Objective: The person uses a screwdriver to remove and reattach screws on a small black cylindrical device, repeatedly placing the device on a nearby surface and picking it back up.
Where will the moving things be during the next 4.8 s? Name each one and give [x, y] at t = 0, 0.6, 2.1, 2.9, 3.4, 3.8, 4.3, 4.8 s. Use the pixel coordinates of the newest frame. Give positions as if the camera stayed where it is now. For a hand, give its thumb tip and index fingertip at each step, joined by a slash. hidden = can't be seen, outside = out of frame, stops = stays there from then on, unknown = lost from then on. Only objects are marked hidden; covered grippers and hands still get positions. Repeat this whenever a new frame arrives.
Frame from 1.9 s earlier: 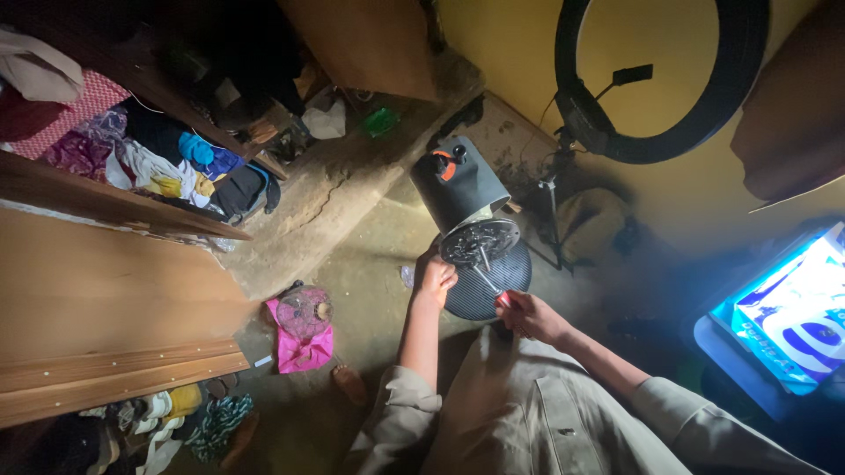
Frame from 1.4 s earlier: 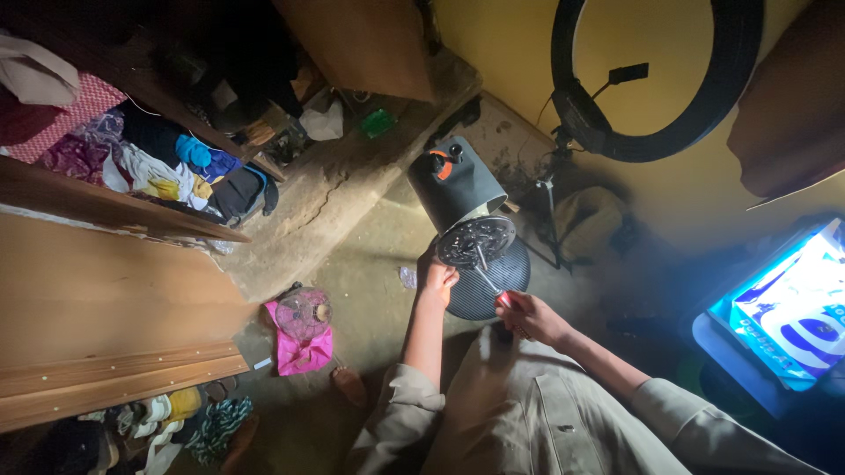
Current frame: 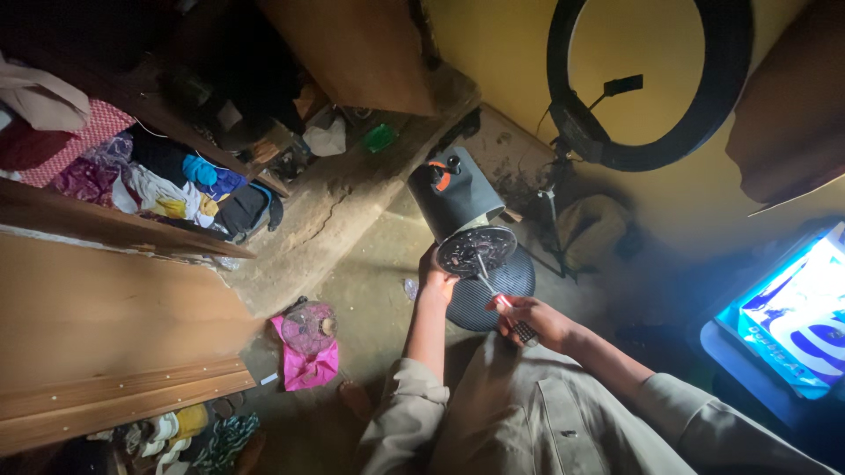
red-handled screwdriver: [498, 298] [503, 303] [501, 303] [497, 302] [490, 302] [505, 306] [531, 264] [520, 198]
left hand: [449, 246]/[452, 246] [448, 249]/[453, 249] [445, 254]/[456, 247] [441, 251]/[448, 245] [441, 248]/[449, 240] [443, 248]/[452, 236] [443, 295]/[446, 290] [468, 272]/[466, 276]
right hand: [500, 306]/[487, 312] [505, 316]/[496, 319] [503, 317]/[494, 320] [497, 312]/[491, 319] [496, 323]/[489, 307] [515, 322]/[509, 310] [522, 290]/[523, 280] [509, 229]/[508, 210]

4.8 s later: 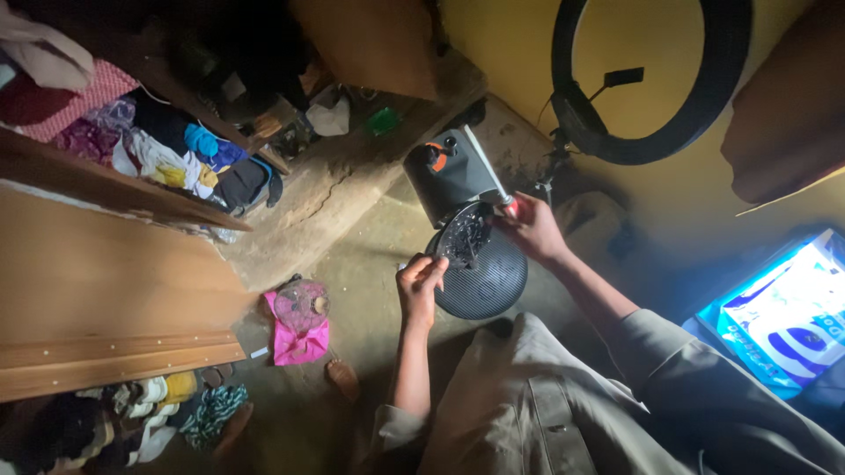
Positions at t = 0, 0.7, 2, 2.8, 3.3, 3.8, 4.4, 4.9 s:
red-handled screwdriver: [502, 193] [495, 194] [773, 331] [817, 437] outside [763, 369] [684, 315] [491, 332]
round black motor cover plate: [466, 236] [464, 236] [670, 340] [722, 406] [818, 396] [738, 339] [752, 329] [752, 329]
left hand: [447, 262]/[446, 266] [443, 275]/[436, 275] [593, 297]/[596, 293] [792, 305]/[792, 305] [787, 300]/[804, 297] [682, 308]/[678, 311] [602, 310]/[600, 312] [435, 281]/[439, 275]
right hand: [489, 222]/[490, 204] [482, 228]/[481, 218] [738, 352]/[743, 344] [784, 435]/[786, 437] [813, 420]/[811, 424] [751, 364]/[755, 371] [662, 330]/[671, 338] [492, 355]/[486, 348]

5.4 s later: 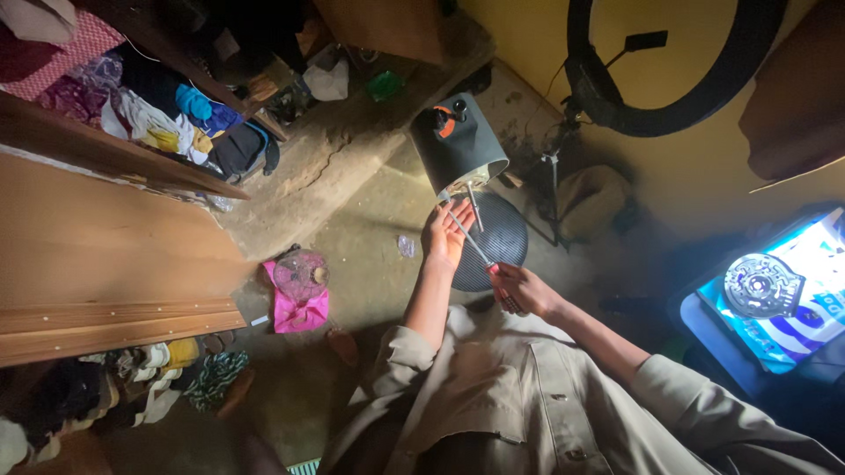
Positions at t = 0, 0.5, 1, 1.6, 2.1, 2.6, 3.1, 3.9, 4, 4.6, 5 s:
right hand: [493, 277]/[487, 279] [490, 272]/[485, 275] [491, 269]/[488, 276] [492, 266]/[483, 267] [489, 266]/[493, 259] [490, 289]/[492, 275] [489, 288]/[487, 270] [487, 283]/[478, 282] [484, 279]/[480, 267] [486, 276]/[484, 260] [475, 294]/[479, 279]

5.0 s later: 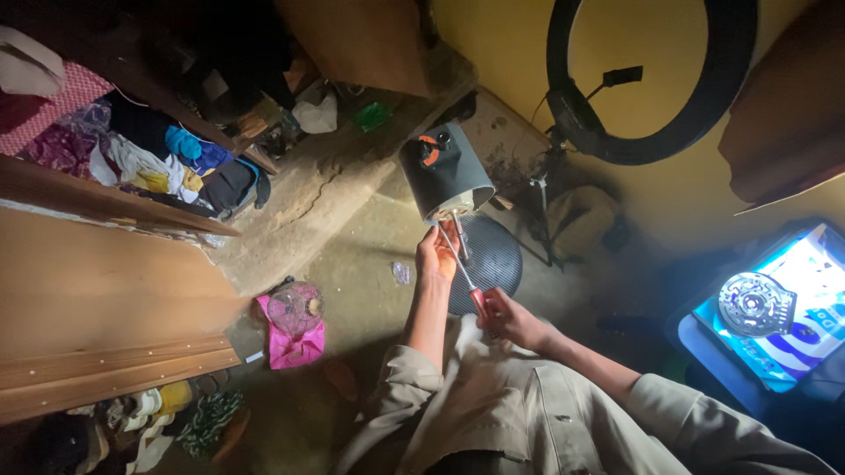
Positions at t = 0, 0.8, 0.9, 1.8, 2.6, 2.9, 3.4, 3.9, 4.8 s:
red-handled screwdriver: [474, 290] [474, 292] [478, 288] [482, 286] [492, 289] [500, 294] [524, 300] [575, 271] [625, 265]
left hand: [434, 227]/[443, 221] [434, 228]/[442, 224] [435, 227]/[443, 224] [430, 229]/[439, 226] [437, 241]/[442, 234] [445, 247]/[444, 242] [455, 261]/[456, 251] [539, 267]/[539, 239] [612, 256]/[612, 243]
right hand: [477, 322]/[480, 306] [488, 340]/[487, 317] [485, 342]/[490, 324] [496, 319]/[497, 315] [508, 325]/[509, 304] [518, 327]/[520, 308] [549, 338]/[539, 315] [555, 288]/[554, 287] [611, 275]/[620, 274]

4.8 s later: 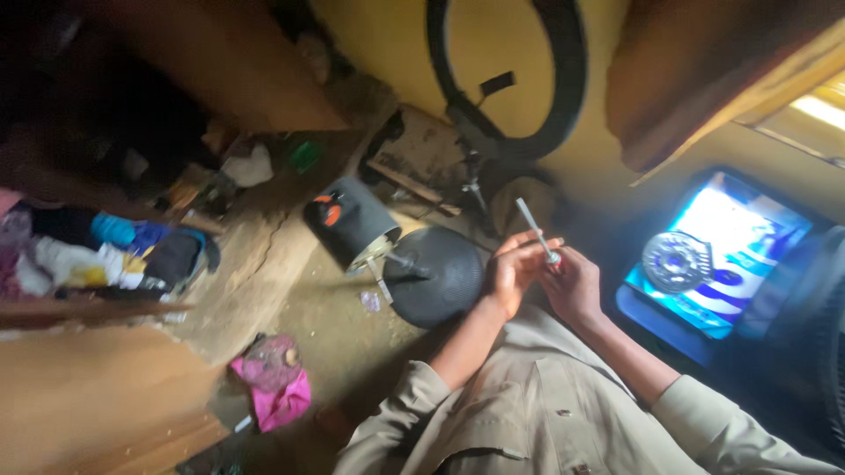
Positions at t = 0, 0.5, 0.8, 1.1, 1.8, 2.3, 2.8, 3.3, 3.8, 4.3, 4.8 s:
red-handled screwdriver: [548, 251] [747, 243] [744, 227] [773, 219] [504, 222] [376, 201] [368, 197] [389, 193] [411, 203] [409, 263] [435, 257]
black cylindrical fan motor head: [351, 224] [351, 224] [351, 224] [351, 224] [351, 224] [336, 214] [338, 215] [354, 213] [358, 208] [357, 214] [357, 214]
left hand: [535, 244]/[536, 231] [563, 245]/[573, 239] [553, 248]/[563, 243] [520, 248]/[531, 241] [377, 275]/[380, 269] [385, 265]/[386, 254] [385, 256]/[397, 252] [387, 261]/[397, 256] [393, 266]/[399, 260] [395, 266]/[407, 257] [427, 279]/[437, 264]
right hand: [538, 263]/[546, 260] [714, 247]/[717, 247] [736, 233]/[738, 235] [771, 219]/[764, 215] [498, 238]/[496, 234] [385, 211]/[389, 203] [376, 210]/[379, 201] [393, 210]/[399, 198] [413, 218]/[417, 206] [408, 282]/[408, 279] [437, 278]/[431, 270]

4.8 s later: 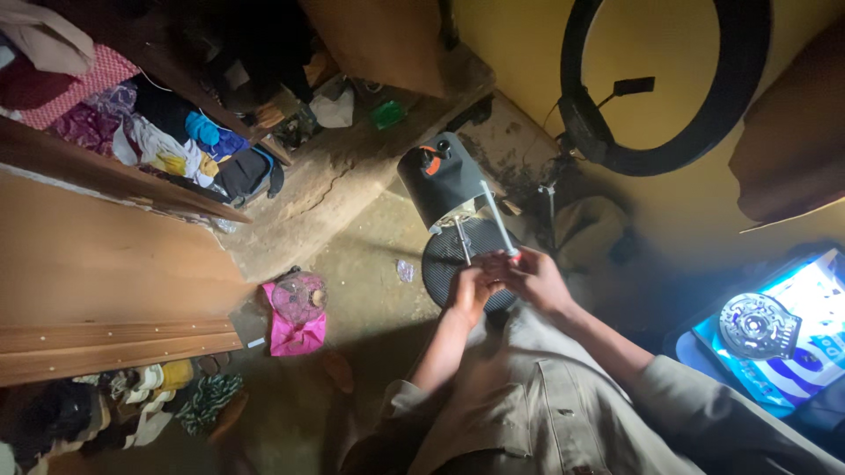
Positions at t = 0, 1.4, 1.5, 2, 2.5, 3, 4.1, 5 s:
red-handled screwdriver: [510, 248] [803, 378] [800, 383] [805, 365] [818, 369] [834, 373] stops
round black motor cover plate: [758, 326] [758, 326] [758, 326] [758, 326] [758, 326] [770, 331] [647, 296] [488, 260]
left hand: [485, 268]/[499, 256] [766, 294]/[794, 234] [768, 296]/[798, 234] [786, 302]/[817, 243] [762, 346]/[785, 302] [699, 336]/[707, 301] [486, 283]/[488, 276] [483, 288]/[486, 287]
right hand: [503, 269]/[498, 260] [768, 384]/[774, 376] [768, 384]/[770, 377] [774, 364]/[773, 358] [770, 369]/[807, 365] [766, 361]/[782, 350] [668, 312]/[659, 299] [520, 260]/[521, 260]

